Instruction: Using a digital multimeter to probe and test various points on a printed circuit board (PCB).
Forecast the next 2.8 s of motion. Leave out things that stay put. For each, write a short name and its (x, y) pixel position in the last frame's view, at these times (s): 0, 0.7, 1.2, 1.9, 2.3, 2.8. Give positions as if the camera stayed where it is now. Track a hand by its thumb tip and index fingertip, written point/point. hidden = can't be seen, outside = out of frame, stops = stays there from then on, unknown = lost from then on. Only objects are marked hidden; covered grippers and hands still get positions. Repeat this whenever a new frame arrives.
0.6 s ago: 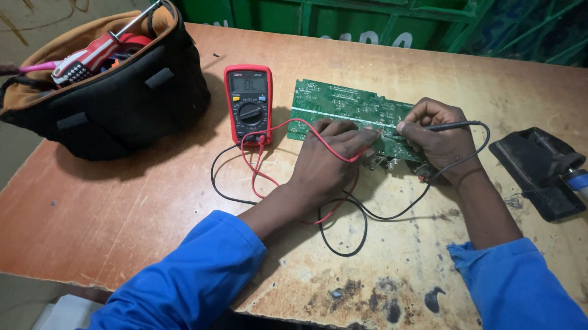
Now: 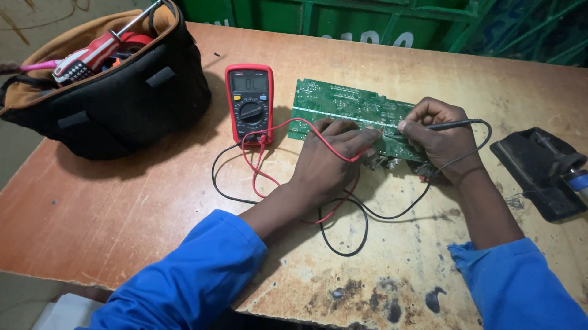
black multimeter probe: (445, 126) (445, 124) (444, 124) (446, 124) (489, 95) (476, 96)
right hand: (402, 127)/(406, 125) (399, 124)/(405, 125) (399, 124)/(403, 124) (400, 123)/(403, 121) (455, 91)/(455, 89) (452, 99)/(450, 113)

